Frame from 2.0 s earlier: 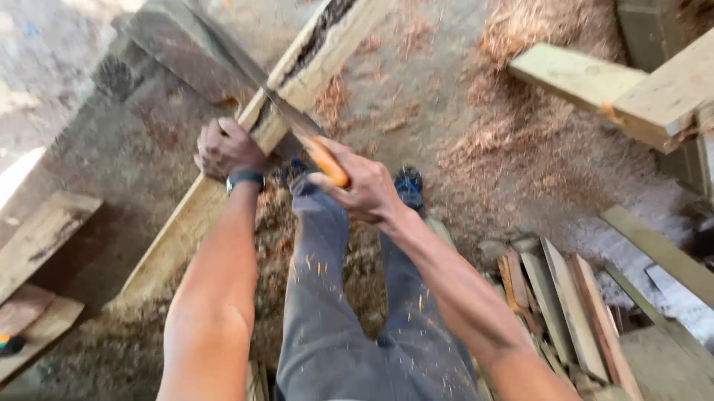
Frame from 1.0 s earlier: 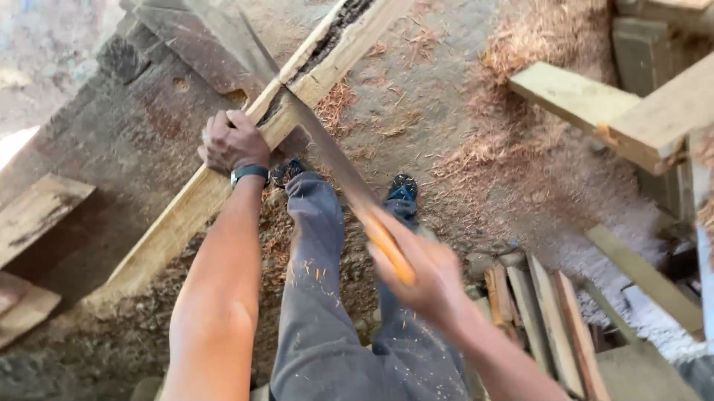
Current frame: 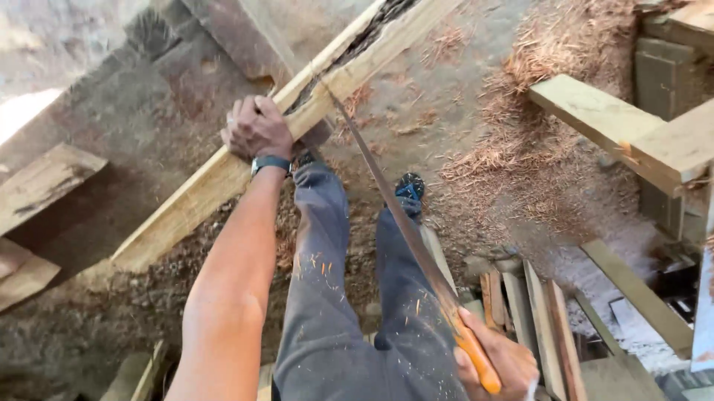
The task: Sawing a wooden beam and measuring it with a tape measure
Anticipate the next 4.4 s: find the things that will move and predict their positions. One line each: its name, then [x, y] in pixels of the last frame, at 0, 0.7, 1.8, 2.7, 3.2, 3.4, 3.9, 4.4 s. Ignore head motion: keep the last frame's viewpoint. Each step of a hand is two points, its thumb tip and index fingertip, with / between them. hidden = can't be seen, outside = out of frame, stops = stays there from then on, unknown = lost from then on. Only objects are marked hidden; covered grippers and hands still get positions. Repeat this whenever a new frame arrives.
hand saw with orange handle: [411, 234] [384, 188] [321, 99] [418, 136] [476, 276] [454, 294] [409, 308] [414, 307]
pale wooden beam with dark bark groove: [218, 178] [228, 184] [231, 185] [232, 183] [233, 183] [233, 179] [172, 355] [208, 316]
left hand: [258, 103]/[261, 118] [256, 106]/[262, 119] [252, 104]/[255, 120] [249, 106]/[253, 109] [285, 168]/[229, 124] [240, 197]/[215, 167] [157, 312]/[159, 293] [213, 301]/[173, 284]
right hand: [449, 347]/[456, 305] [416, 271]/[420, 234] [345, 145]/[352, 124] [449, 187]/[444, 169] [487, 315]/[482, 312] [467, 338]/[458, 341] [428, 342]/[419, 350] [431, 349]/[427, 344]

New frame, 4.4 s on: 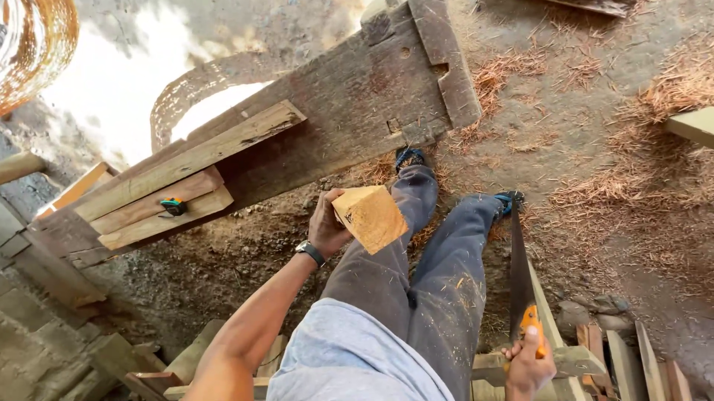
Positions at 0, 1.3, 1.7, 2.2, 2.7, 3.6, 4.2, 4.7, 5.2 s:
hand saw with orange handle: [521, 284] [546, 238] [436, 63] [398, 65] [358, 84] stops
pale wooden beam with dark bark groove: [368, 217] [356, 140] stops
teal, orange and black tape measure: [173, 206] hidden hidden hidden hidden [169, 205] [271, 208] [251, 190] [244, 176]
left hand: [360, 221]/[344, 193] [351, 197]/[353, 162] [408, 282]/[398, 281] [441, 287]/[420, 290] [414, 267]/[405, 275] [196, 203]/[171, 204] [280, 217]/[291, 198] [271, 195]/[276, 186] [257, 174]/[264, 173]
right hand: [534, 330]/[527, 330] [609, 300]/[586, 292] [519, 109]/[494, 69] [483, 71]/[437, 63] [537, 162]/[547, 173] [361, 237]/[368, 231] [287, 202]/[297, 198] [336, 168]/[335, 170] [480, 108]/[486, 113]

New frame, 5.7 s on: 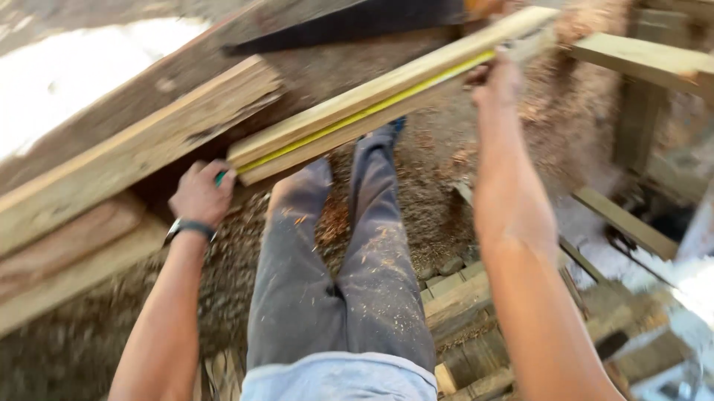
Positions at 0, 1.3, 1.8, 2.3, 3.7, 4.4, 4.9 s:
pale wooden beam with dark bark groove: [396, 95] [396, 95] [396, 95] [396, 95] [396, 95] [392, 93] [376, 124]
teal, orange and black tape measure: [221, 177] [215, 177] [207, 178] [210, 182] [373, 227] [212, 183] [282, 274]
left hand: [230, 172]/[232, 171] [220, 171]/[222, 167] [218, 173]/[216, 168] [210, 177]/[209, 174] [388, 230]/[363, 208] [223, 177]/[192, 173] [284, 275]/[269, 266]
right hand: [495, 47]/[496, 56] [512, 38]/[501, 55] [491, 45]/[490, 59] [481, 65]/[486, 69] [398, 204]/[397, 199] [416, 121]/[395, 70] [429, 147]/[412, 100]

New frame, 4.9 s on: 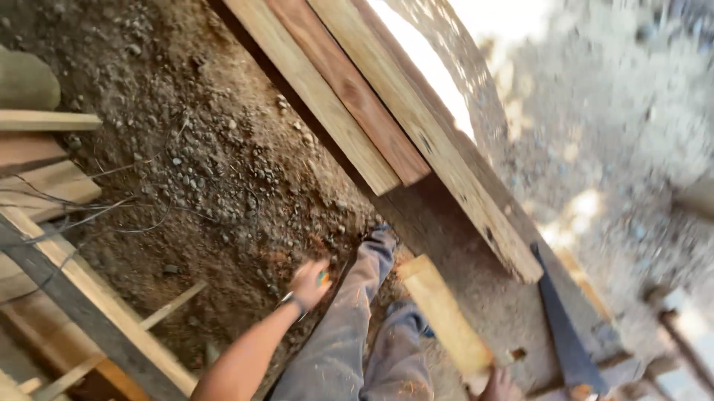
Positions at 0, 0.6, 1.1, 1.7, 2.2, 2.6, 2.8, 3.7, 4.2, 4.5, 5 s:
pale wooden beam with dark bark groove: [452, 323] [308, 53] [302, 52] [302, 52] [302, 52] [302, 52] [302, 52] [302, 52] [302, 52] [302, 52] hidden
teal, orange and black tape measure: [324, 278] [310, 331] [363, 289] [546, 323] [554, 310] stops
long pale wooden beam with rough end: [418, 123] [418, 123] [418, 123] [418, 123] [418, 123] [383, 100] [402, 80] [342, 124] [338, 259] [418, 339] [498, 348]
left hand: [328, 283]/[330, 265] [315, 331]/[315, 316] [372, 282]/[363, 271] [452, 302]/[439, 285] [284, 126]/[287, 135] [279, 58]/[288, 79] [259, 20]/[274, 56] outside/[276, 34] [283, 102]/[284, 116] [364, 207]/[349, 206] [443, 246]/[415, 242]
right hand: [461, 379]/[495, 355] [299, 68]/[299, 35] [367, 311]/[383, 277] [538, 317]/[550, 316] [490, 252]/[521, 224] [445, 191]/[460, 161] [458, 190]/[487, 166] [376, 285]/[415, 256] unknown

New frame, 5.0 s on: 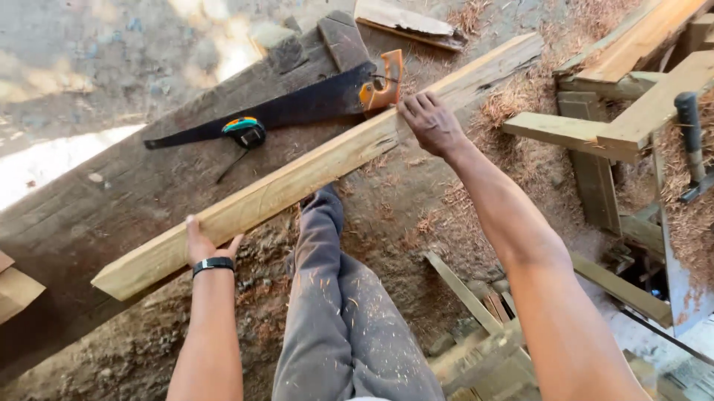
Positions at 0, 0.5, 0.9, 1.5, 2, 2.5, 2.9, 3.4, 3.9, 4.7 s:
hand saw with orange handle: [301, 106] [304, 100] [310, 87] [629, 6] [572, 108] [562, 104] [461, 108] [458, 97] [461, 112] [437, 74]
long pale wooden beam with rough end: [329, 162] [337, 151] [345, 152] [356, 140] [356, 140] [368, 121] [373, 114] [382, 111] [370, 122] [376, 119]
left hand: [187, 218]/[199, 233] [309, 218]/[287, 189] [345, 175]/[328, 138] [328, 149]/[290, 121] [283, 119]/[245, 101] [372, 141]/[367, 102] [399, 125]/[395, 77] [402, 124]/[405, 89] [404, 129]/[409, 78] [402, 126]/[411, 78]
right hand: [420, 126]/[401, 105] [406, 90]/[376, 83] [400, 69]/[379, 76] [616, 94]/[637, 66] [613, 186]/[596, 211] [606, 185]/[586, 206] [513, 174]/[502, 160] [505, 157]/[495, 144] [514, 173]/[502, 157] [470, 113]/[463, 106]

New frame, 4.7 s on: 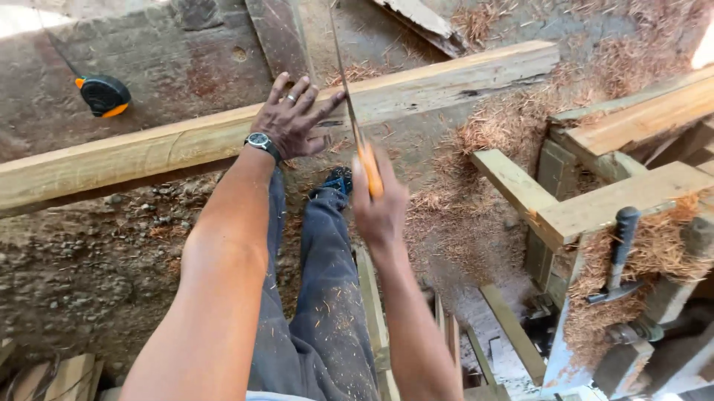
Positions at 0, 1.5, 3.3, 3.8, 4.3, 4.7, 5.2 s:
hand saw with orange handle: [350, 106] [378, 189] [343, 101] [328, 53] [332, 68] [336, 80] [336, 78]
long pale wooden beam with rough end: [290, 123] [266, 131] stops
left hand: [324, 138]/[342, 91] [333, 142]/[324, 90] [326, 142]/[319, 93] [327, 140]/[317, 93] [325, 140]/[317, 94] [330, 138]/[316, 91] [329, 141]/[321, 90]
right hand: [360, 169]/[363, 154] [404, 271]/[410, 250] [359, 155]/[360, 142] [345, 116]/[340, 117] unknown

